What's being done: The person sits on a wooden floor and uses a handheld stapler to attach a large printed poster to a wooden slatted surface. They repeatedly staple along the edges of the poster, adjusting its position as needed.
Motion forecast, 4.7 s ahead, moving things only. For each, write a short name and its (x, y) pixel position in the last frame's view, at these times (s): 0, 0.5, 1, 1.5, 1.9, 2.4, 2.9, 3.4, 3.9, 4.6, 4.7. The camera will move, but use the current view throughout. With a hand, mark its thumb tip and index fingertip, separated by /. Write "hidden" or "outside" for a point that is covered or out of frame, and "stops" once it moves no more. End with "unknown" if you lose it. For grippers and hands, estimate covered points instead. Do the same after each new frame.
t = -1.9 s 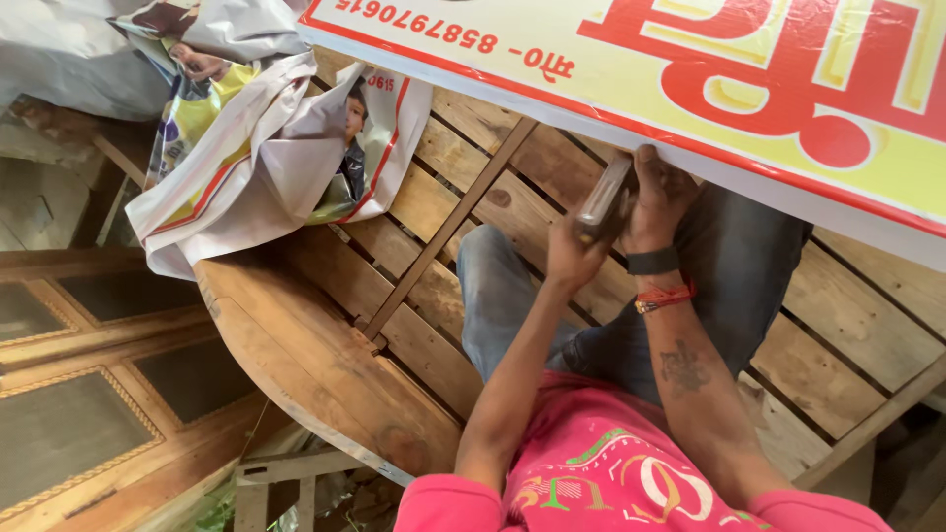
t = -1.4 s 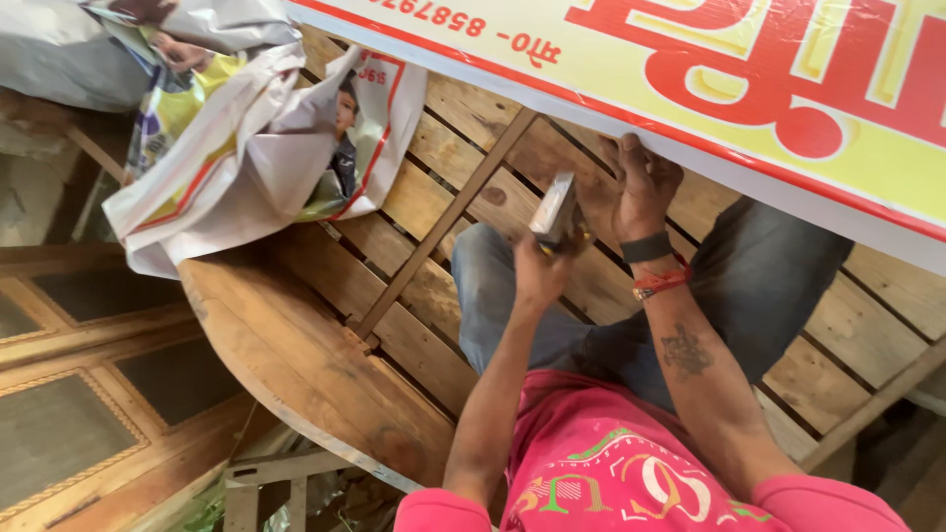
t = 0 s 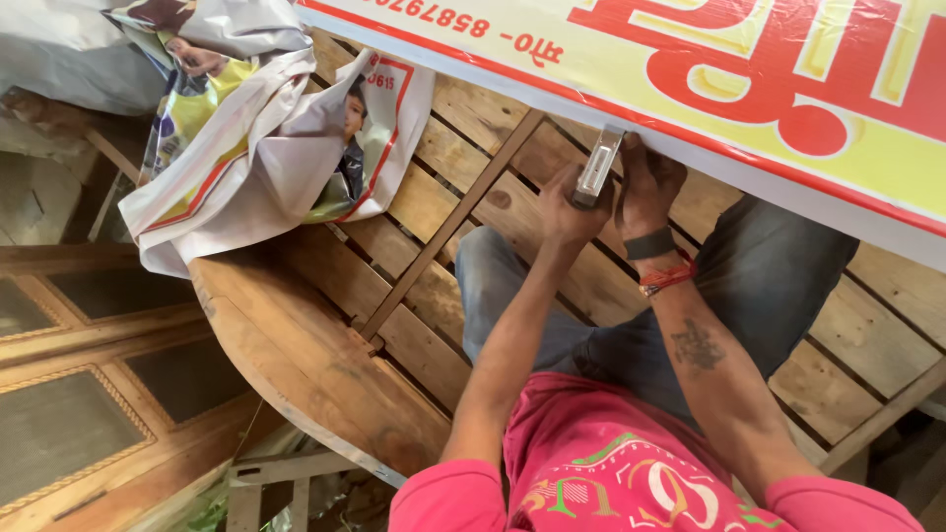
metal staple gun: (597, 167) (544, 246) (548, 263) (594, 240) (658, 222) (652, 214) (650, 203) (617, 221) (561, 258) (578, 247) (588, 247)
large yellow and red poster board: (665, 71) (672, 71) (706, 90) (688, 96) (680, 100) (671, 100) (670, 88) (688, 69) (719, 53) (705, 40) (698, 41)
left hand: (610, 178)/(596, 175) (576, 251)/(574, 248) (563, 263)/(563, 253) (597, 291)/(596, 248) (629, 279)/(634, 208) (627, 266)/(637, 202) (649, 224)/(636, 211) (629, 240)/(621, 220) (579, 255)/(579, 253) (597, 264)/(593, 255) (605, 281)/(602, 259)
right hand: (631, 139)/(642, 125) (702, 165)/(704, 144) (749, 173)/(730, 164) (713, 182)/(708, 169) (704, 186)/(681, 193) (699, 187)/(669, 197) (695, 177)/(673, 192) (710, 162)/(698, 163) (920, 292)/(904, 272) (852, 180)/(913, 178) (830, 188)/(900, 185)

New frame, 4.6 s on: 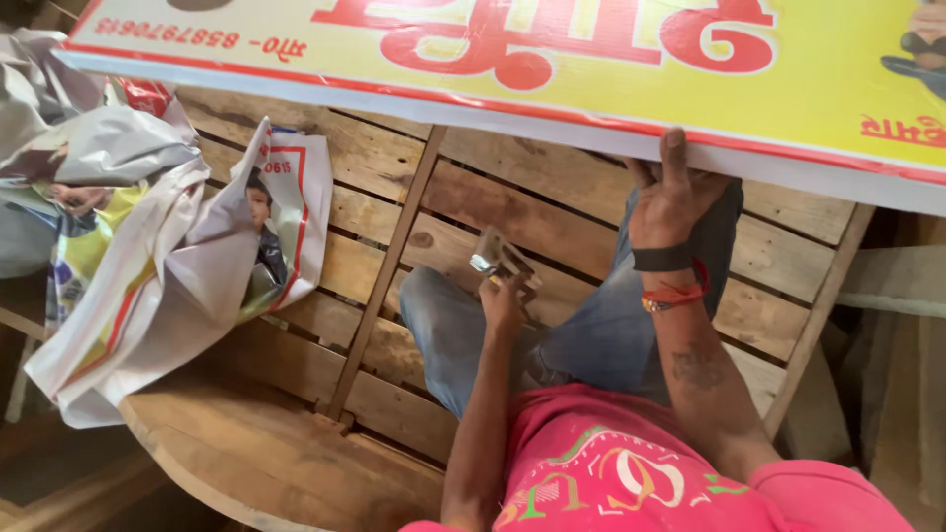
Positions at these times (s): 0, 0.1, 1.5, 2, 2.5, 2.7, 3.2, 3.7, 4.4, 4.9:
metal staple gun: (503, 260) (509, 257) (582, 203) (498, 261) (512, 266) (522, 270) (577, 243) (638, 209) (625, 218) (549, 245)
large yellow and red poster board: (525, 56) (520, 59) (496, 72) (498, 60) (508, 73) (504, 70) (507, 56) (507, 58) (511, 52) (513, 42)
left hand: (524, 270)/(518, 263) (535, 282)/(525, 263) (600, 215)/(581, 208) (519, 278)/(510, 273) (532, 285)/(522, 272) (539, 288)/(530, 273) (580, 287)/(574, 233) (625, 271)/(613, 200) (631, 245)/(616, 224) (562, 293)/(552, 267)
right hand: (675, 131)/(723, 116) (664, 142)/(716, 123) (613, 165)/(641, 139) (566, 152)/(588, 142) (687, 181)/(654, 165) (683, 165)/(664, 155) (676, 158)/(684, 151) (681, 169)/(684, 146) (666, 176)/(671, 151) (673, 162)/(672, 130)

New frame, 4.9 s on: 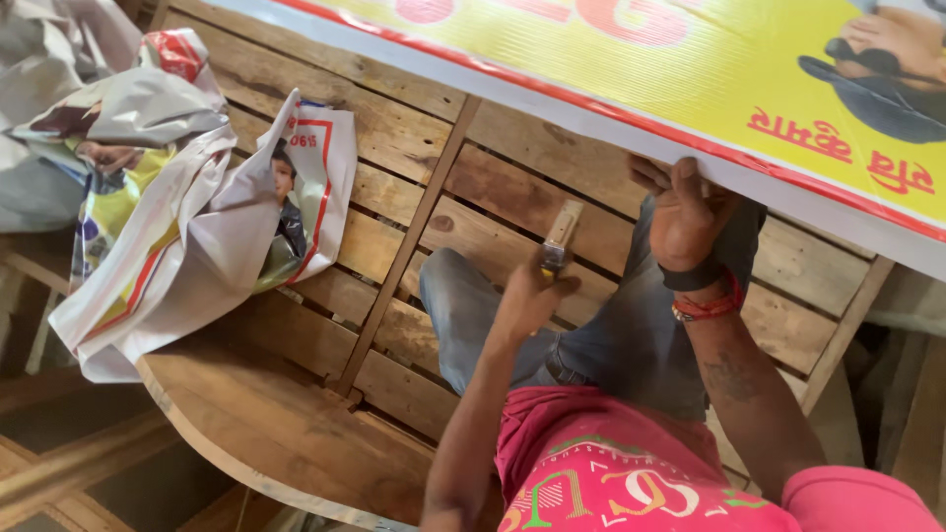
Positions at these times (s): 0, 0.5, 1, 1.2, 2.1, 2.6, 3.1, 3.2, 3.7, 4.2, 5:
metal staple gun: (560, 238) (528, 245) (588, 231) (627, 215) (619, 220) (521, 256) (558, 290) (557, 293) (526, 265) (547, 266) (628, 286)
large yellow and red poster board: (540, 37) (538, 48) (533, 48) (531, 50) (527, 45) (520, 37) (531, 22) (511, 25) (492, 62) (510, 77) (509, 95)
left hand: (569, 285)/(561, 260) (546, 243)/(544, 247) (588, 288)/(584, 236) (610, 273)/(613, 203) (622, 253)/(608, 228) (536, 261)/(534, 248) (563, 300)/(567, 287) (563, 302)/(566, 289) (542, 265)/(543, 259) (561, 276)/(569, 263) (614, 341)/(620, 288)
right hand: (687, 163)/(688, 131) (681, 165)/(675, 139) (679, 170)/(689, 139) (677, 172)/(685, 148) (676, 172)/(678, 148) (640, 183)/(629, 176) (653, 162)/(635, 174) (640, 173)/(623, 180) (589, 208)/(582, 205) (733, 251)/(710, 235) (707, 253)/(691, 246)

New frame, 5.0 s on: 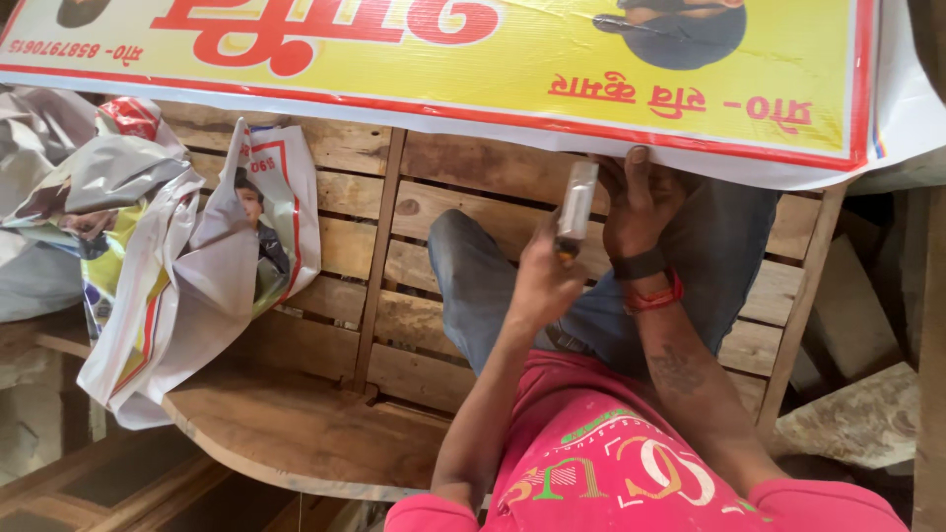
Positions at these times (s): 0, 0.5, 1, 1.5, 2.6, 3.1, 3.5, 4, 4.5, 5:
metal staple gun: (576, 207) (608, 195) (610, 194) (617, 189) (480, 160) (539, 242) (560, 239) (578, 205) (595, 192) (594, 193)
large yellow and red poster board: (406, 52) (409, 50) (410, 50) (405, 37) outside (386, 20) (401, 43) (399, 55) (399, 58) (406, 56)
left hand: (577, 264)/(570, 211) (600, 244)/(599, 188) (614, 225)/(608, 194) (620, 208)/(604, 199) (494, 133)/(498, 130) (544, 241)/(547, 234) (561, 265)/(555, 232) (585, 258)/(564, 206) (595, 242)/(577, 188) (601, 227)/(582, 199)
right hand: (641, 151)/(627, 150) (644, 157)/(622, 174) (641, 157)/(626, 172) (649, 148)/(640, 166) (889, 165)/(892, 158) (657, 193)/(637, 180) (624, 129)/(653, 108) (629, 150)/(633, 144) stops

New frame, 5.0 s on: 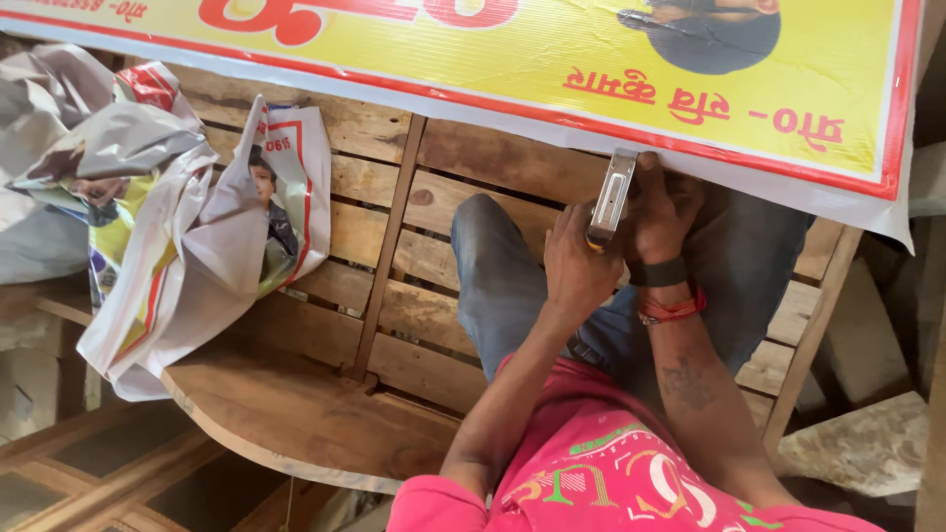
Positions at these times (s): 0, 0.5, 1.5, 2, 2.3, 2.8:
metal staple gun: (612, 197) (604, 195) (528, 174) (545, 174) (537, 174) (499, 209)
large yellow and red poster board: (436, 44) (434, 52) outside (388, 8) (389, 17) (384, 53)
left hand: (617, 230)/(600, 201) (621, 206)/(602, 204) (557, 153)/(557, 138) (575, 149)/(567, 127) (566, 156)/(554, 141) (520, 188)/(512, 173)
right hand: (648, 156)/(654, 152) (640, 158)/(653, 153) (669, 159)/(665, 140) (677, 162)/(662, 145) (685, 186)/(677, 170) (708, 247)/(720, 224)

